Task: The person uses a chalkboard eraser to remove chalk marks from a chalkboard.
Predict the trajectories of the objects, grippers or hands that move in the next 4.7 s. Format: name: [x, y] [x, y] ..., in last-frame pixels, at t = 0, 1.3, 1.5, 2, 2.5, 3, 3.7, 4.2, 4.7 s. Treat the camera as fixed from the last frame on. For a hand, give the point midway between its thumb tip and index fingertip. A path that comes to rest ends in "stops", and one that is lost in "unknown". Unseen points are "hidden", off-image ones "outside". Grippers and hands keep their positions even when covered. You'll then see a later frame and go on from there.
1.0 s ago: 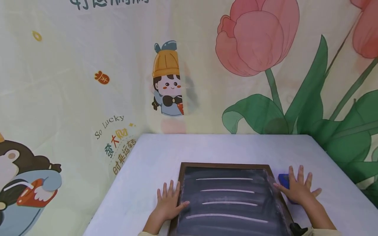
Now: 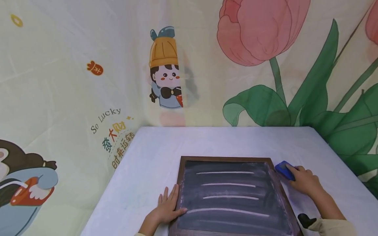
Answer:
blue chalkboard eraser: [289, 172] [274, 172] [272, 172] [247, 170] [211, 171] [196, 173] [208, 172] [245, 170] [256, 169]
right hand: [288, 175] [273, 177] [270, 177] [245, 174] [208, 173] [191, 176] [203, 175] [241, 174] [252, 175]

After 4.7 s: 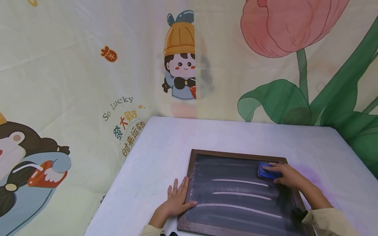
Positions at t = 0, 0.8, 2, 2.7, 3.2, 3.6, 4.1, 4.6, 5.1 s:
blue chalkboard eraser: [273, 171] [228, 168] [235, 169] [271, 171] [274, 181] [274, 185] [246, 182] [207, 181] [220, 180]
right hand: [267, 176] [223, 171] [229, 172] [266, 175] [268, 185] [268, 189] [239, 184] [201, 183] [213, 181]

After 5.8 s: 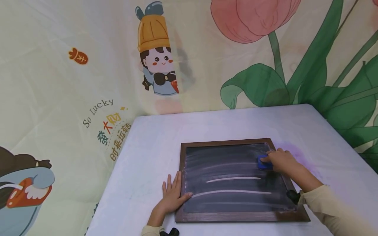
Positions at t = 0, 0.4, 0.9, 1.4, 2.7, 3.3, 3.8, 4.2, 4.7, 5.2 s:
blue chalkboard eraser: [270, 162] [280, 163] [260, 164] [207, 166] [237, 164] [266, 162] [280, 163] [281, 170] [282, 176] [263, 175]
right hand: [266, 165] [276, 167] [257, 168] [202, 170] [234, 166] [263, 166] [276, 168] [278, 174] [278, 180] [258, 179]

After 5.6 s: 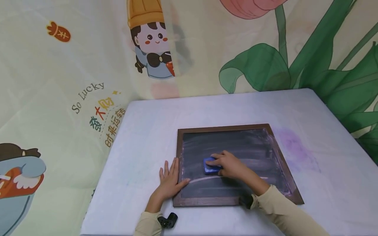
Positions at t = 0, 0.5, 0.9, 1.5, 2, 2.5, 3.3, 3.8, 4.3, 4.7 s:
blue chalkboard eraser: [217, 165] [193, 168] [196, 167] [244, 165] [262, 164] [264, 168] [264, 176] [218, 175] [193, 181] [204, 180]
right hand: [212, 169] [187, 171] [190, 171] [240, 167] [257, 167] [259, 172] [258, 181] [212, 179] [188, 185] [199, 180]

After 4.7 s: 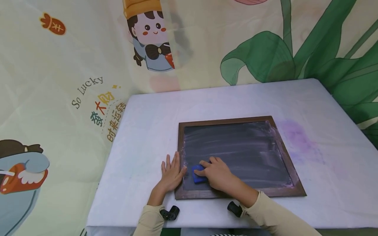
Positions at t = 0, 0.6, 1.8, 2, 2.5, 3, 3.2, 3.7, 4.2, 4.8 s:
blue chalkboard eraser: [205, 174] [262, 169] [244, 171] [214, 173] [194, 174] [224, 171] [240, 171] [266, 170] [272, 168] [256, 152]
right hand: [201, 174] [259, 174] [238, 175] [208, 177] [187, 179] [217, 175] [234, 175] [262, 175] [268, 172] [251, 156]

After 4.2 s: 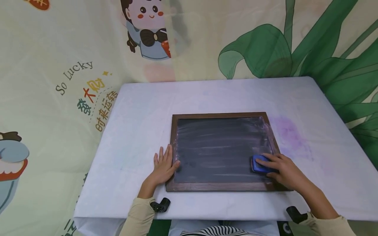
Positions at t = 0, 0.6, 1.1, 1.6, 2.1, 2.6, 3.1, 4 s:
blue chalkboard eraser: [265, 164] [250, 148] [204, 151] [186, 154] [215, 151] [254, 150] [275, 150] [289, 136]
right hand: [261, 168] [245, 151] [198, 154] [179, 157] [208, 154] [248, 153] [269, 153] [283, 119]

